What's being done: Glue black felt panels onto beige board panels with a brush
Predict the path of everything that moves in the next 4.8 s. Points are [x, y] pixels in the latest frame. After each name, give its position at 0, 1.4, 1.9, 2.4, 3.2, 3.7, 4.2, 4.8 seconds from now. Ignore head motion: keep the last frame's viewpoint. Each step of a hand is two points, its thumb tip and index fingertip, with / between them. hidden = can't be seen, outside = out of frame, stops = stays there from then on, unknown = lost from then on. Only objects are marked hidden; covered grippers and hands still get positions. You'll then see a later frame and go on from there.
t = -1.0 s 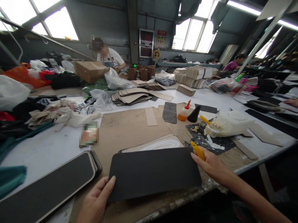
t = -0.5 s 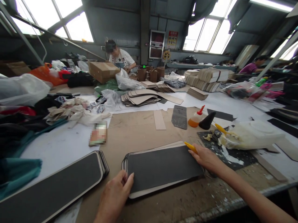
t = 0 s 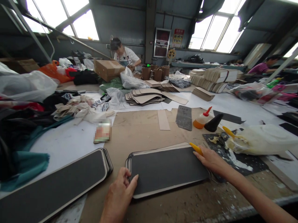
yellow-handled glue brush: [197, 150] [198, 148] [197, 148] [209, 162] [209, 170] [206, 170] [209, 170] [212, 169]
black felt panel: [168, 168] [164, 170] [162, 172] [167, 170] [159, 175] [157, 174] [165, 173] [157, 175]
beige board panel: [168, 170] [168, 170] [168, 170] [168, 172] [159, 178] [159, 176] [164, 174] [159, 176]
right hand: [195, 152]/[197, 154] [194, 151]/[194, 152] [193, 151]/[195, 152] [204, 165]/[204, 167] [195, 173]/[203, 178] [196, 175]/[202, 179] [194, 173]/[202, 179] [200, 171]/[206, 175]

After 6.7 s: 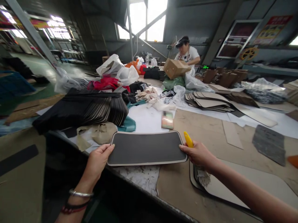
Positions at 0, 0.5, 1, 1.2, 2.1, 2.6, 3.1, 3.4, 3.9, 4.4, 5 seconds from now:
yellow-handled glue brush: [189, 142] [184, 140] [180, 138] [182, 137] [180, 140] stops
left hand: [118, 145]/[117, 146] [117, 145]/[115, 146] [116, 144]/[116, 146] [115, 143]/[116, 147] [116, 146]/[113, 151] [113, 145]/[113, 150] [112, 146]/[112, 151] [113, 147]/[112, 150] [112, 149]/[111, 150] [114, 147]/[112, 151] [113, 146]/[112, 152]
right hand: [179, 145]/[185, 148] [176, 144]/[179, 146] [175, 143]/[178, 146] [175, 141]/[178, 145] [174, 145]/[178, 147] stops

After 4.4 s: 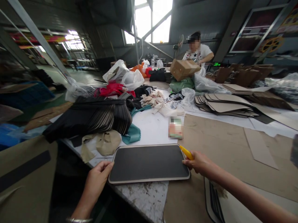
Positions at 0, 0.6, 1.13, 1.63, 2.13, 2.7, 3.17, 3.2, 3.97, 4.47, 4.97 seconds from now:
yellow-handled glue brush: [188, 154] [189, 154] [189, 155] [221, 134] outside outside outside outside outside outside outside
black felt panel: [150, 163] [152, 163] [149, 163] [174, 160] stops
beige board panel: [150, 164] [152, 164] [149, 164] [174, 161] stops
right hand: [184, 161]/[189, 165] [184, 162]/[189, 166] [184, 163]/[189, 166] [211, 132]/[212, 143] outside outside outside outside outside outside outside

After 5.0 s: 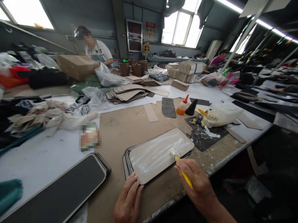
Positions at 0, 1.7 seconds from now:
yellow-handled glue brush: [182, 170] [182, 163]

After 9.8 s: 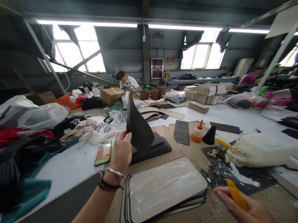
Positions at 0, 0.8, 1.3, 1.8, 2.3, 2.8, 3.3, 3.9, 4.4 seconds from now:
yellow-handled glue brush: [237, 197] outside [197, 161] [195, 164] [194, 164] [194, 164] [205, 176] [205, 199] [203, 203]
black felt panel: [139, 129] outside [164, 185] [167, 185] [163, 189] [162, 189] [163, 187] [158, 186] [158, 189]
right hand: [211, 189]/[209, 190] outside [190, 163]/[197, 169] [189, 165]/[194, 171] [189, 164]/[193, 170] [190, 164]/[195, 169] [200, 175]/[204, 183] [203, 196]/[190, 185] [201, 194]/[188, 186]

